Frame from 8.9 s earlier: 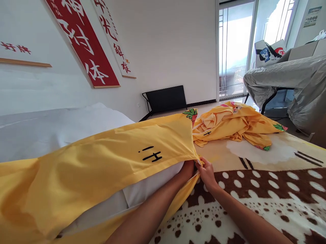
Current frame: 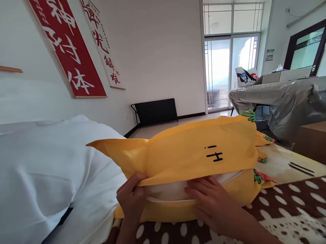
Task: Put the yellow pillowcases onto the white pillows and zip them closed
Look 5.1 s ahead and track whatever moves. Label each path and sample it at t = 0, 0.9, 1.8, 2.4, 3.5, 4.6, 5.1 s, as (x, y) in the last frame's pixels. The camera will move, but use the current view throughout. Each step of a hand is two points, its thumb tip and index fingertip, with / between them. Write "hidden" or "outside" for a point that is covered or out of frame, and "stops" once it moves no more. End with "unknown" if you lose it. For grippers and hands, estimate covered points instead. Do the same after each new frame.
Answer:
white pillow: (176, 190) (178, 186) (190, 175) (197, 183) (198, 184) (200, 180) (201, 181)
left hand: (139, 187)/(146, 185) (140, 186)/(147, 185) (144, 188)/(148, 187) (135, 198)/(141, 197) (150, 192)/(150, 195) (145, 198)/(149, 199) (144, 199)/(145, 201)
right hand: (196, 208)/(186, 196) (195, 211)/(183, 194) (223, 162)/(227, 165) (148, 210)/(147, 199) (142, 213)/(145, 215) (150, 202)/(148, 210) (154, 199)/(152, 208)

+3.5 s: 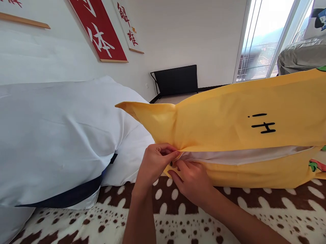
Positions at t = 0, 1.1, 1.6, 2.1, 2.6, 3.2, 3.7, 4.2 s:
white pillow: (237, 157) (242, 153) (243, 154) (246, 152) (246, 153) (244, 148) (244, 147) (247, 147)
left hand: (180, 153)/(179, 156) (175, 158)/(179, 159) (173, 158)/(174, 160) (175, 160)/(175, 162) (175, 158)/(174, 163) (177, 156)/(182, 151) (181, 142)/(179, 152) (176, 139)/(174, 150)
right hand: (172, 170)/(175, 171) (181, 162)/(178, 168) (184, 160)/(182, 167) (183, 161)/(181, 169) (183, 162)/(181, 170) (188, 158)/(187, 169) (190, 155)/(191, 167) (201, 151)/(197, 160)

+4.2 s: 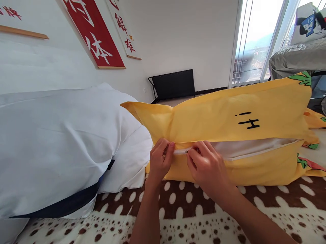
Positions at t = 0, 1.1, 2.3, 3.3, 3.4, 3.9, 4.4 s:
yellow pillowcase: (224, 130) (213, 137) (212, 133) stops
white pillow: (237, 148) (213, 148) (278, 141) (240, 144) (243, 146) (261, 147) (256, 146)
left hand: (172, 144)/(170, 155) (168, 141)/(168, 151) (230, 133)/(230, 137) (235, 139)/(230, 149) (236, 139)/(229, 149) (237, 143)/(229, 153) (236, 141)/(228, 150)
right hand: (195, 154)/(192, 163) (233, 150)/(230, 156) (241, 143)/(236, 146) (257, 145)/(249, 144) (265, 151)/(259, 153) (228, 156)/(231, 160) (235, 156)/(236, 165)

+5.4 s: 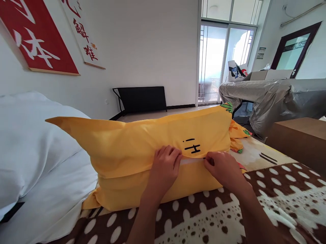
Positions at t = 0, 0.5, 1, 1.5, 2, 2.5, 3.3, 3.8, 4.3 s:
yellow pillowcase: (159, 155) (159, 156) (158, 157) (155, 158) (156, 157) (154, 158) (152, 157) (156, 158) (157, 158)
left hand: (180, 156)/(182, 158) (197, 160)/(201, 160) (195, 159)/(196, 163) (195, 158)/(196, 164) (195, 158)/(195, 164) (195, 158)/(196, 164) (195, 158)/(196, 164) (197, 161)/(199, 165) (193, 158)/(194, 163)
right hand: (210, 160)/(213, 168) (211, 164)/(215, 172) (223, 160)/(226, 165) (229, 156)/(231, 161) (231, 156)/(232, 160) (224, 150)/(224, 153) (213, 155)/(206, 150) (224, 144)/(225, 144) (219, 145)/(219, 141)

